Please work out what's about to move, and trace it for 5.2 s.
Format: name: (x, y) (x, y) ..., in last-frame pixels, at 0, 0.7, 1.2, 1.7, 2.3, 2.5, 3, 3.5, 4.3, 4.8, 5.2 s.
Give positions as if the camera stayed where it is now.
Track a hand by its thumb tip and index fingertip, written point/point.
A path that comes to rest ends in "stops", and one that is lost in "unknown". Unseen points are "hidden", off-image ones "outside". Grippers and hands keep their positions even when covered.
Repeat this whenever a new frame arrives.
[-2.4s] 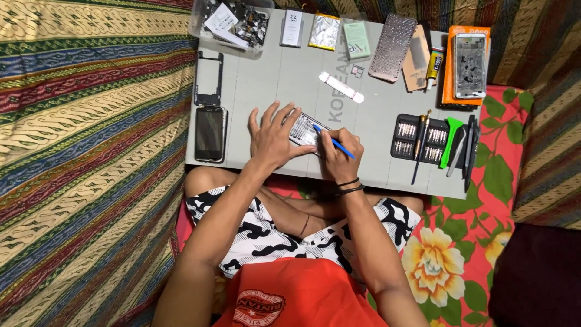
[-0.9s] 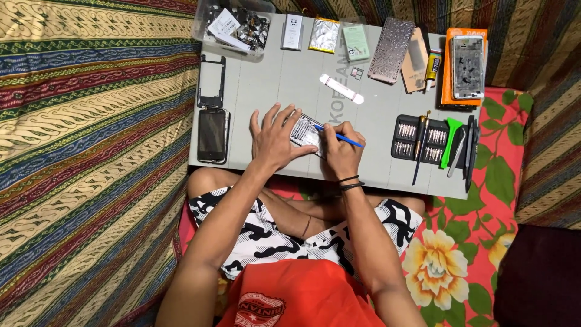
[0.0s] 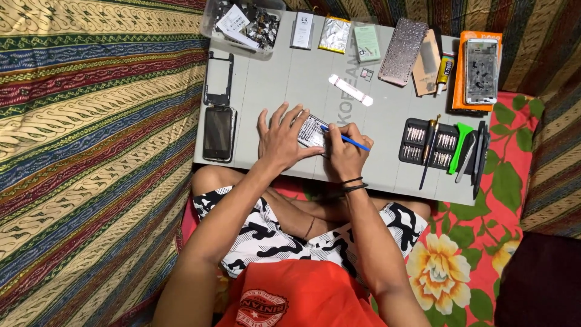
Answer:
blue plastic pry tool: (345, 138) (349, 142) (345, 141) (349, 142) (348, 139) (346, 138) (347, 136) (347, 138) (355, 136) (356, 136) (361, 134)
left hand: (325, 151)/(308, 112) (325, 151)/(308, 112) (325, 152)/(309, 112) (326, 151)/(308, 112) (325, 151)/(308, 111) (325, 150)/(307, 111) (325, 151)/(308, 111) (324, 150)/(306, 109) (313, 130)/(309, 119) (314, 121)/(313, 121) (315, 120)/(314, 121)
right hand: (332, 126)/(335, 137) (342, 131)/(346, 143) (339, 128)/(343, 143) (344, 128)/(346, 143) (340, 125)/(342, 140) (335, 123)/(339, 138) (335, 122)/(339, 137) (338, 123)/(339, 138) (348, 120)/(346, 132) (350, 118)/(348, 130) (355, 116)/(352, 127)

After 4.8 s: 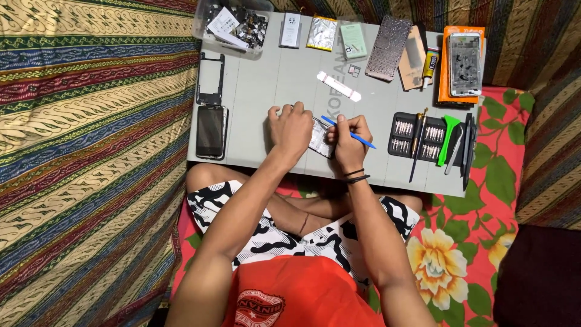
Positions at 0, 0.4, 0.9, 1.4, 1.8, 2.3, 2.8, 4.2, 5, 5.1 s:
blue plastic pry tool: (349, 133) (353, 131) (346, 131) (336, 135) (335, 133) (336, 133) (336, 132) (332, 135) stops
right hand: (342, 116)/(341, 128) (346, 113)/(344, 124) (340, 115)/(339, 127) (328, 119)/(331, 133) (326, 119)/(329, 133) (327, 119)/(330, 134) (324, 118)/(329, 132) stops

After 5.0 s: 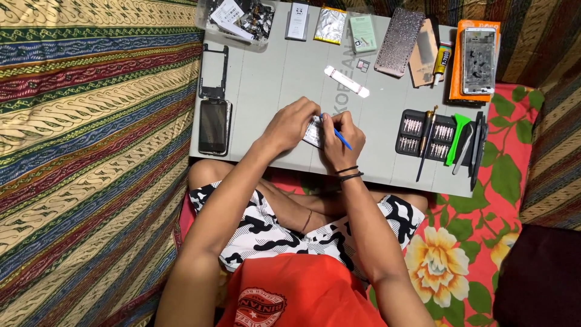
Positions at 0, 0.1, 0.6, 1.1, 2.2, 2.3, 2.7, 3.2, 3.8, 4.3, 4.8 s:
blue plastic pry tool: (336, 132) (334, 132) (335, 131) (334, 131) (334, 132) (334, 133) (336, 132) (337, 131) (356, 132) (355, 108) (350, 106)
left hand: (308, 114)/(316, 114) (312, 116)/(316, 117) (304, 116)/(306, 119) (308, 114)/(307, 118) (305, 116)/(306, 115) (304, 115)/(307, 115) (283, 79)/(285, 74) (238, 4)/outside (308, 129)/(307, 115) (316, 134)/(310, 108) (319, 149)/(311, 110)
right hand: (326, 114)/(332, 126) (325, 114)/(332, 126) (327, 114)/(332, 125) (326, 114)/(332, 127) (327, 115)/(332, 126) (327, 115)/(333, 126) (328, 115)/(333, 126) (330, 116)/(335, 126) (351, 114)/(349, 123) (345, 108)/(342, 110) (343, 103)/(342, 109)

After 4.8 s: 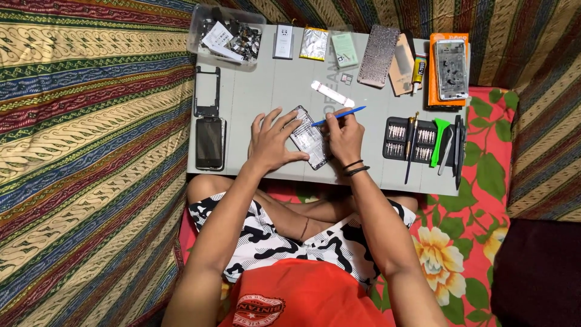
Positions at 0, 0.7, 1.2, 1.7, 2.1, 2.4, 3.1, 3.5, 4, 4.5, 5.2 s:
left hand: (311, 159)/(301, 122) (311, 159)/(301, 122) (311, 158)/(301, 122) (312, 159)/(301, 122) (306, 145)/(301, 122) (304, 129)/(307, 123) (301, 129)/(305, 127) (305, 124)/(302, 124) (303, 123)/(303, 123) (300, 122)/(301, 123) (297, 121)/(299, 123)

